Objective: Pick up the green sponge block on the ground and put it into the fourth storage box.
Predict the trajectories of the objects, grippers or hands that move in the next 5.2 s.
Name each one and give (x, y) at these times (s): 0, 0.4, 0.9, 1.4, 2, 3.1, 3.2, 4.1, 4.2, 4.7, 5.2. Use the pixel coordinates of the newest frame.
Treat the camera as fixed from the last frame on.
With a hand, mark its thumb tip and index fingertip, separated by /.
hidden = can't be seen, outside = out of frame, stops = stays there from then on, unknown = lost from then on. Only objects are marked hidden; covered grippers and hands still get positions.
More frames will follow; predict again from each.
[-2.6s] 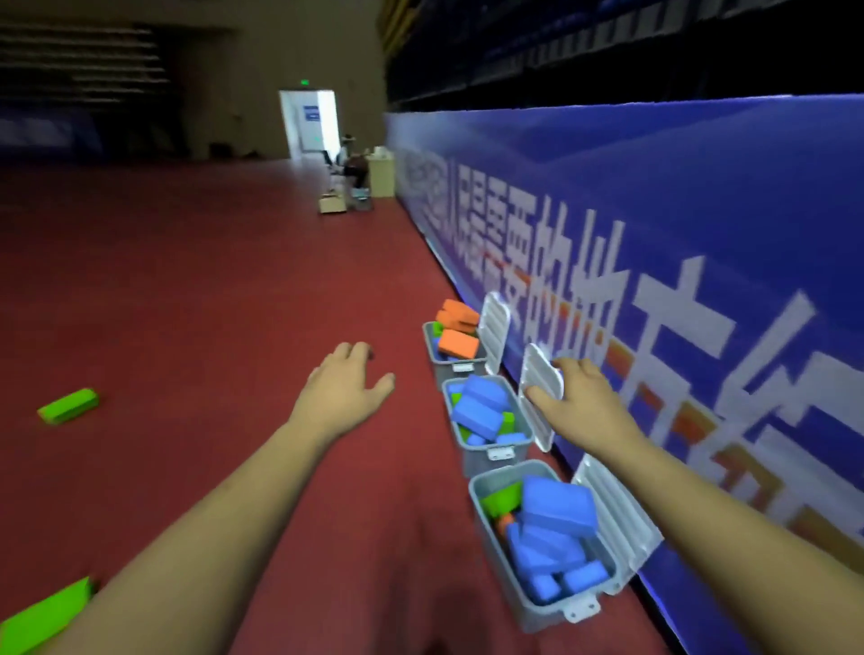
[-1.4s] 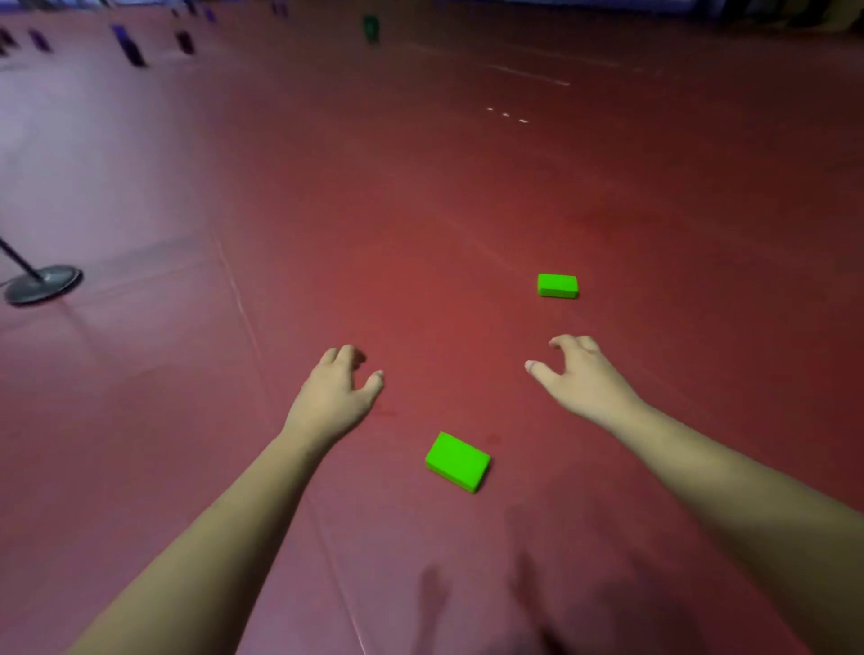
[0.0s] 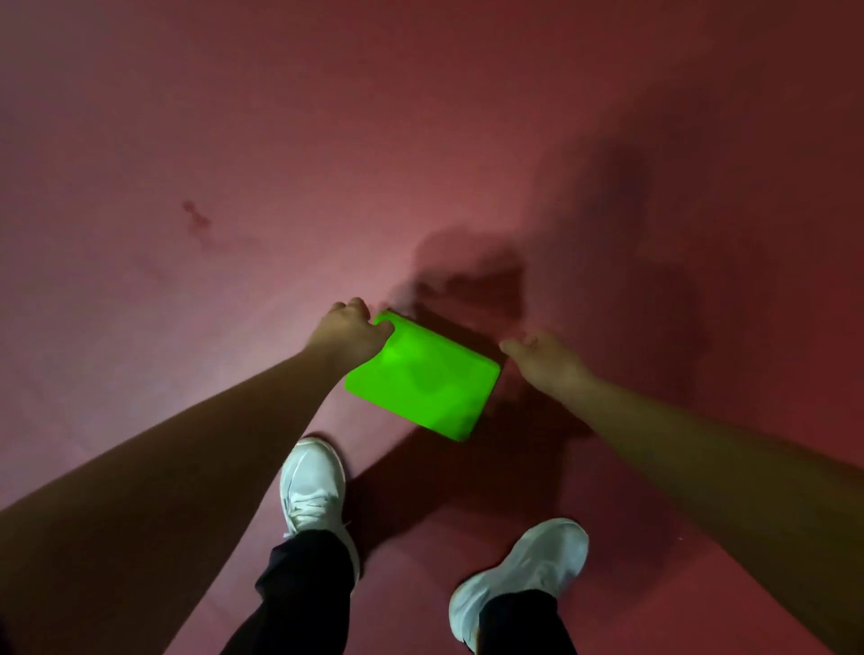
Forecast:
green sponge block: (424, 375) (433, 364) hidden hidden hidden hidden outside outside outside hidden hidden
left hand: (389, 323)/(363, 319) (394, 334)/(373, 333) unknown
right hand: (502, 341)/(520, 366) (470, 348)/(484, 357) unknown

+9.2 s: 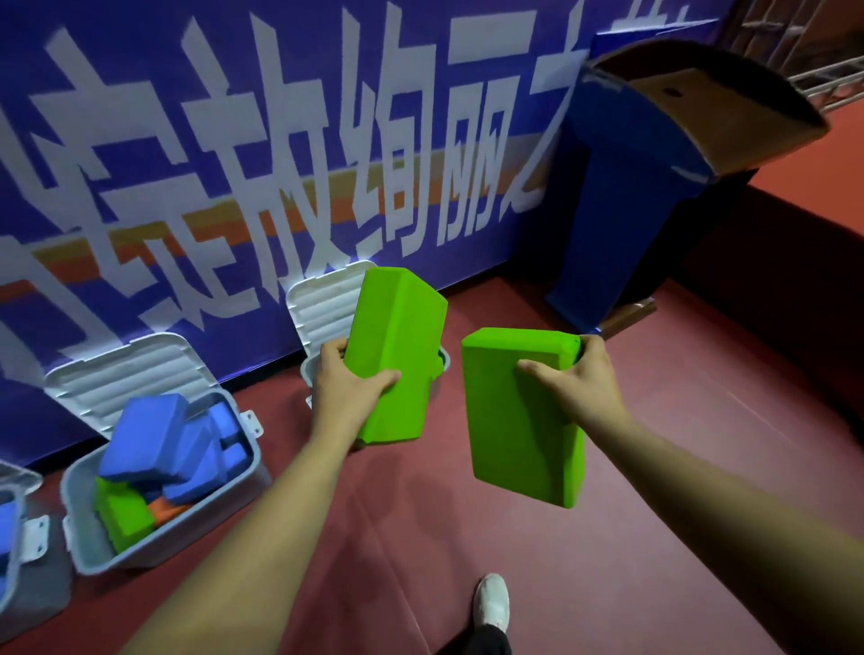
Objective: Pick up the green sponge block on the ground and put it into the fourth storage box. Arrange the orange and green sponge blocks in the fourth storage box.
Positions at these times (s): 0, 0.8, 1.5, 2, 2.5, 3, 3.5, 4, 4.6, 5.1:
green sponge block: (397, 351) (343, 261) (376, 302) (394, 303) stops
green sponge block: (524, 412) (411, 266) (410, 308) (403, 334) stops
orange sponge block: (346, 369) (346, 369) (346, 369) (346, 369) (346, 369) (346, 369) (347, 373) (343, 374) (304, 386) (304, 396)
left hand: (397, 371)/(355, 345) (349, 270)/(325, 267) (367, 303)/(367, 310) (383, 298)/(373, 301) (363, 291)/(355, 296) (326, 351)/(323, 354) (338, 389)/(332, 389) (335, 391)/(331, 395) (305, 393)/(305, 393) (318, 397)/(312, 405)
right hand: (518, 361)/(563, 346) (411, 247)/(422, 252) (397, 289)/(401, 303) (400, 294)/(403, 295) (390, 270)/(392, 266) (351, 328)/(354, 322) (365, 383)/(370, 376) (354, 384)/(361, 381) (330, 371)/(338, 363) (331, 391)/(340, 392)

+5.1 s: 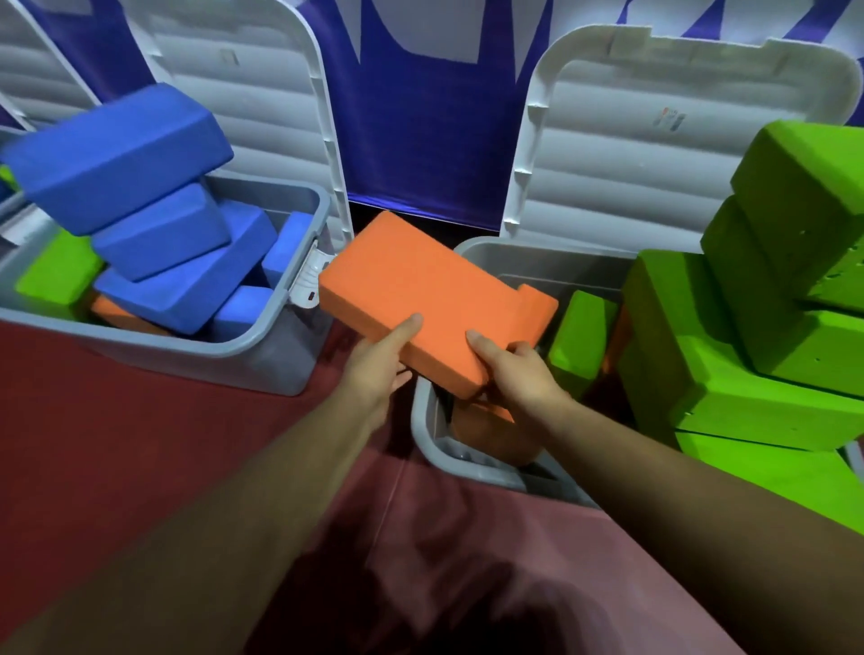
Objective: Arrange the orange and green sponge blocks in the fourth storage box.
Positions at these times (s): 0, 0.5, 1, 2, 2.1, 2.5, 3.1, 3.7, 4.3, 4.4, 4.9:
orange sponge block: (421, 300) (419, 312) (398, 283) (508, 267) (541, 257) (563, 354) (529, 401) (534, 417) (533, 416) (526, 412) (526, 412)
orange sponge block: (493, 428) (496, 413) (490, 397) (465, 412) (467, 405) (474, 401) (476, 407) (495, 407) (529, 446) (600, 458) (600, 458)
left hand: (421, 317)/(408, 325) (390, 288)/(367, 272) (358, 265)/(338, 254) (458, 285)/(465, 299) (502, 324)/(487, 328) (487, 428)/(479, 367) (481, 429)/(486, 375) (487, 428)/(491, 372) (501, 402)/(496, 365) (512, 365)/(506, 339) outside/(788, 160)
right hand: (462, 328)/(485, 347) (494, 407)/(527, 378) (468, 390)/(525, 366) (545, 260)/(607, 237) (574, 232)/(652, 172) (565, 284)/(604, 239) (513, 339)/(548, 307) (522, 382)/(563, 346) (535, 365)/(567, 359) (556, 325)/(588, 321) outside

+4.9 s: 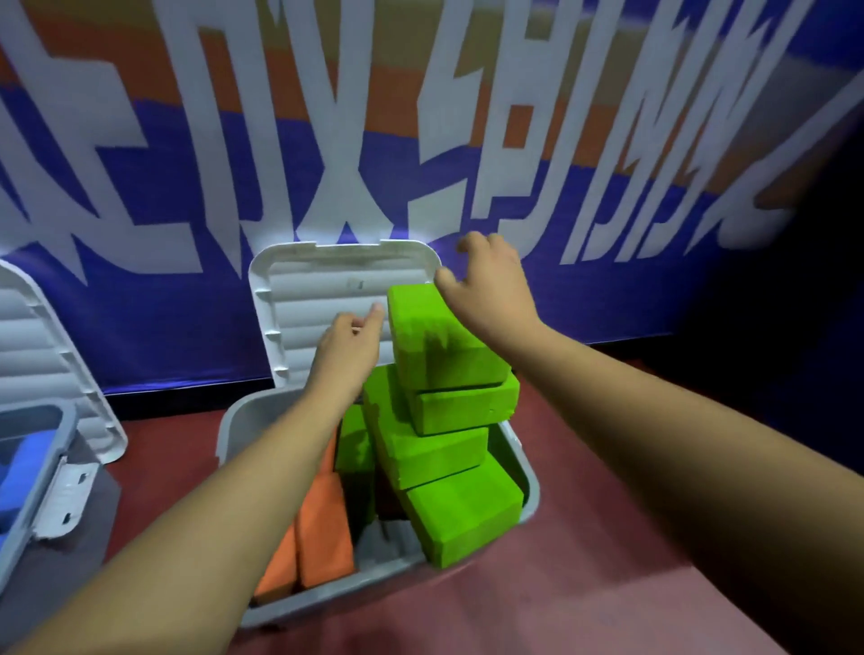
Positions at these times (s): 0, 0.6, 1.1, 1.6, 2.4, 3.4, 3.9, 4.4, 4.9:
green sponge block: (443, 338) (355, 291) (367, 452) (359, 482) (350, 487) (357, 516) stops
green sponge block: (463, 405) (463, 405) (463, 405) (463, 405) (463, 405) (463, 405) (455, 377) (425, 362) (286, 386)
left hand: (379, 304)/(371, 327) (339, 342)/(340, 345) (328, 540)/(296, 501) (312, 565)/(300, 503) (310, 562)/(302, 502) (314, 563)/(304, 500) (343, 413)/(342, 421) (409, 363)/(416, 375) (287, 474)/(260, 476)
right hand: (443, 269)/(462, 256) (376, 292)/(397, 265) (313, 379)/(326, 353) (308, 404)/(335, 390) (301, 405)/(327, 388) (325, 482)/(355, 447) (384, 360)/(403, 342) (435, 349)/(480, 340) (287, 357)/(336, 334)

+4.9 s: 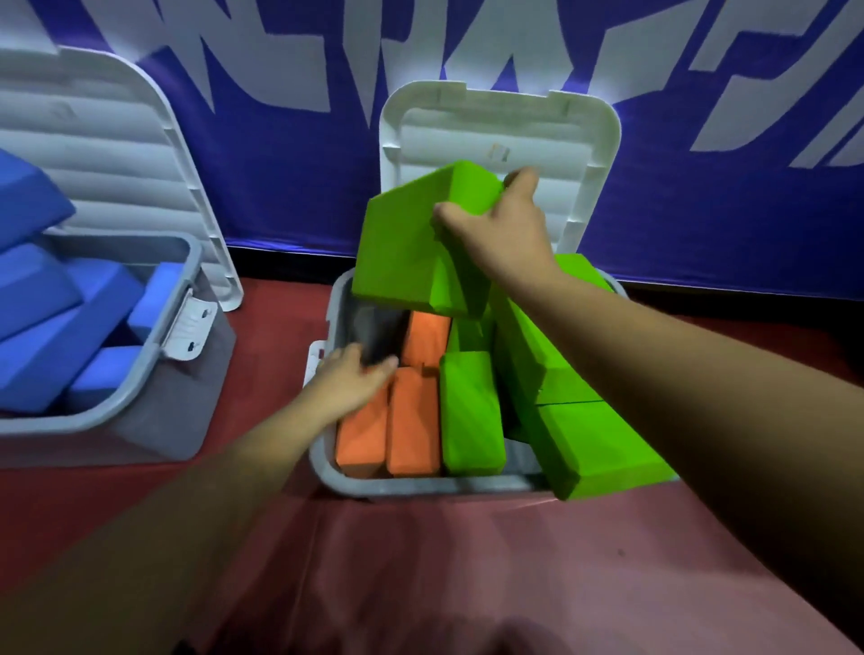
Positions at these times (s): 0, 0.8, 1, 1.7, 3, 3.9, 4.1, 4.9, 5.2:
green sponge block: (427, 243) (373, 299) (374, 316) (388, 324) (405, 327) hidden hidden hidden hidden
green sponge block: (547, 358) (547, 358) (547, 358) (547, 358) (545, 291) (399, 318) stops
green sponge block: (598, 446) (598, 446) (598, 446) (598, 446) (598, 446) (594, 403) (591, 401) (396, 293) (392, 290)
left hand: (402, 354)/(370, 351) (423, 443)/(383, 380) (413, 443)/(387, 381) (417, 439)/(392, 379) (537, 312)/(515, 310) (535, 352)/(513, 381) (590, 379)/(546, 396) (354, 302)/(334, 276) (466, 379)/(471, 368)
right hand: (437, 203)/(497, 189) (344, 263)/(395, 217) (346, 298)/(387, 262) (386, 327)/(401, 288) (551, 283)/(592, 289) (595, 344)/(631, 340) (613, 377)/(630, 400) (438, 309)/(441, 308) (508, 354)/(514, 372)

